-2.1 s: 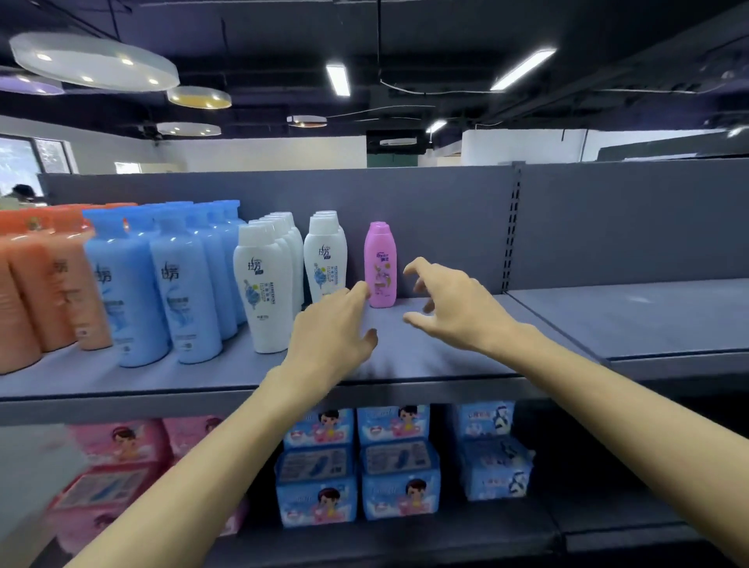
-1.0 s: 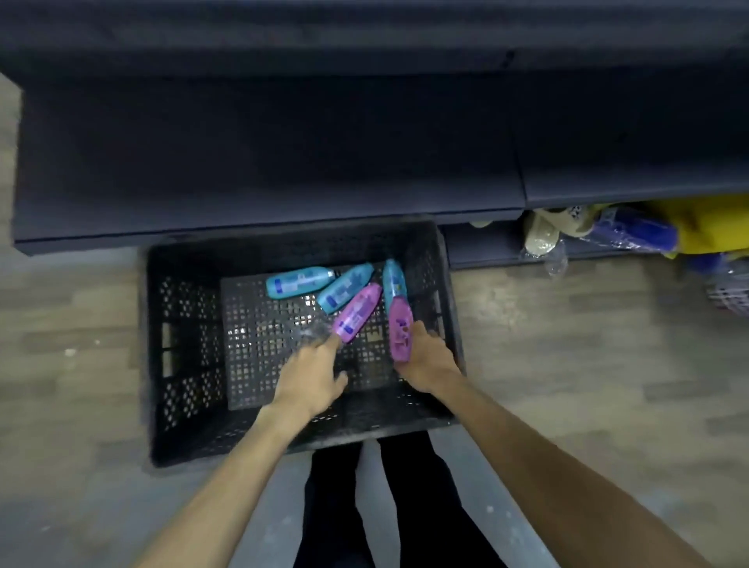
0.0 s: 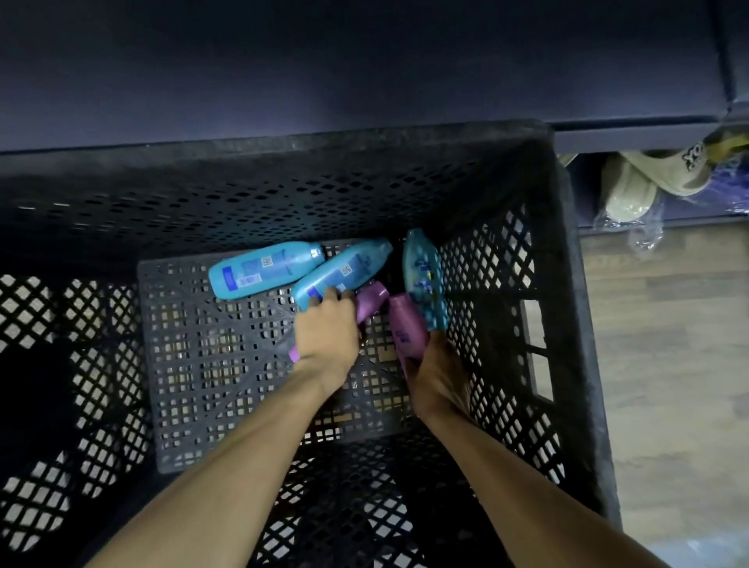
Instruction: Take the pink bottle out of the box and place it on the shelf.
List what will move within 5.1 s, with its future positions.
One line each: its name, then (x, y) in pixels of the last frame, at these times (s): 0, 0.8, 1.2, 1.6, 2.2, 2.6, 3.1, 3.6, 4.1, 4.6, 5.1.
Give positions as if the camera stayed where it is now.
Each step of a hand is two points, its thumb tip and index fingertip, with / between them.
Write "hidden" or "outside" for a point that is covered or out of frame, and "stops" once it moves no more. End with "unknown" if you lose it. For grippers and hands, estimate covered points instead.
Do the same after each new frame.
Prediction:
pink bottle: (349, 316) (206, 329) hidden hidden hidden hidden hidden hidden hidden hidden hidden
pink bottle: (408, 330) (426, 329) hidden hidden hidden hidden hidden hidden hidden hidden hidden
left hand: (343, 319)/(343, 296) (176, 414)/(163, 301) unknown
right hand: (410, 351)/(428, 333) (426, 432)/(451, 339) unknown

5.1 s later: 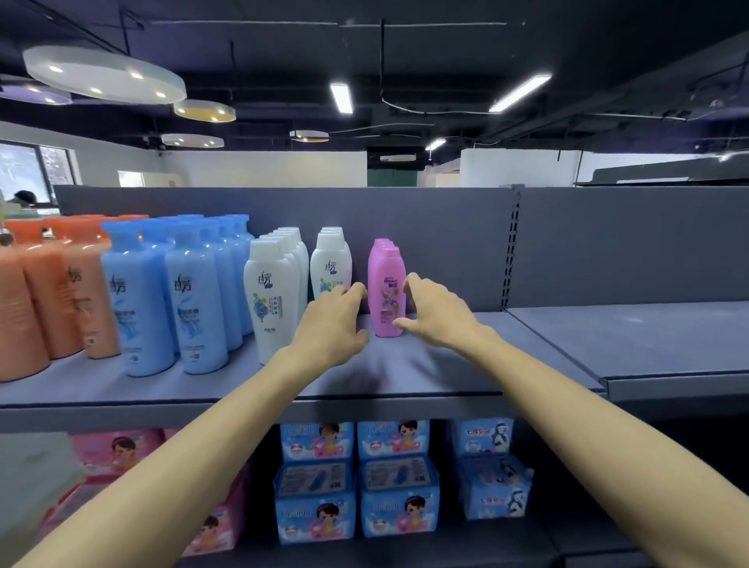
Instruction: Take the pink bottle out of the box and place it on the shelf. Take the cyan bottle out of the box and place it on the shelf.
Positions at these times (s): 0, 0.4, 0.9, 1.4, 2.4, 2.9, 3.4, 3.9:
pink bottle: (389, 293) (407, 276) stops
cyan bottle: outside outside outside outside outside outside outside (323, 536)
cyan bottle: outside outside outside outside outside outside outside (330, 551)
left hand: (364, 329)/(363, 300) (356, 391)/(353, 359) outside outside outside outside outside (324, 560)/(330, 514)
right hand: (395, 324)/(409, 297) (375, 391)/(386, 357) outside/(373, 565) outside outside outside outside (373, 542)/(383, 489)

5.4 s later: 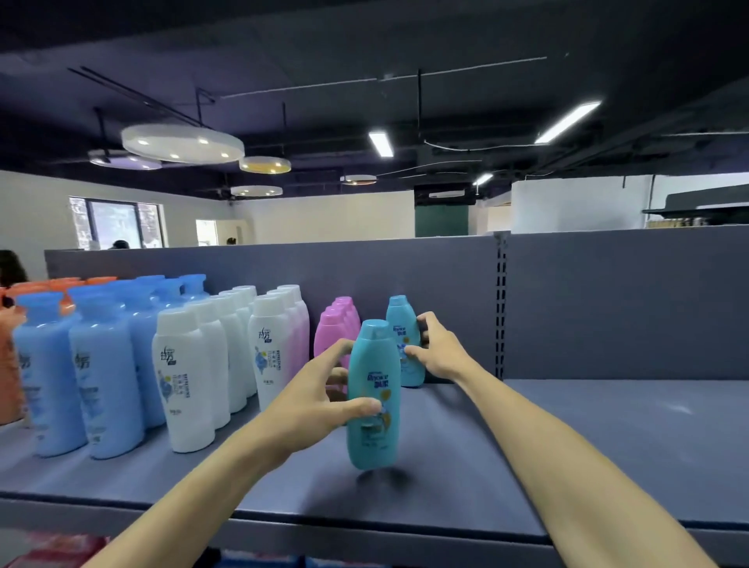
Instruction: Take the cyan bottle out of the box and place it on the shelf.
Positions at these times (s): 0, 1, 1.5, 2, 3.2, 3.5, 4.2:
cyan bottle: (373, 396) (378, 390) (401, 384) (403, 356) (402, 349) (401, 348) (386, 352)
cyan bottle: (405, 341) (388, 338) (388, 338) (388, 338) hidden hidden hidden
left hand: (380, 403)/(377, 359) (382, 401)/(380, 359) (400, 395)/(399, 355) (360, 400)/(370, 354) (368, 418)/(382, 370) (372, 419)/(385, 372) outside
right hand: (407, 348)/(414, 330) (410, 360)/(422, 344) (410, 399)/(405, 373) (408, 370)/(413, 346) (408, 363)/(422, 343) (408, 364)/(423, 348) outside

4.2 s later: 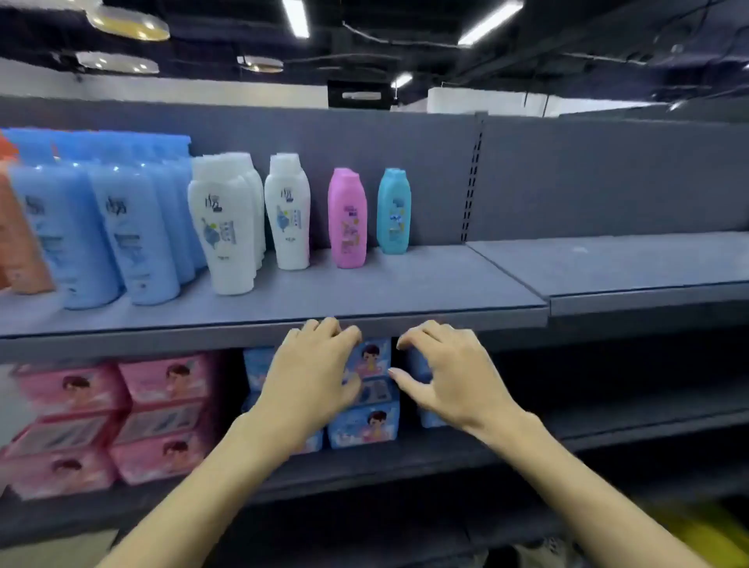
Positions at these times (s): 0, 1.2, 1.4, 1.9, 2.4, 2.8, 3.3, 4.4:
cyan bottle: hidden outside outside outside (307, 536) (363, 369) (429, 231) (402, 219)
left hand: (360, 372)/(357, 343) outside outside outside (300, 557)/(303, 515) (348, 394)/(335, 354) (394, 282)/(390, 245) (387, 251)/(386, 229)
right hand: (393, 372)/(402, 355) outside outside outside (315, 551)/(315, 521) (372, 374)/(379, 346) (436, 220)/(443, 202) (408, 209)/(413, 198)

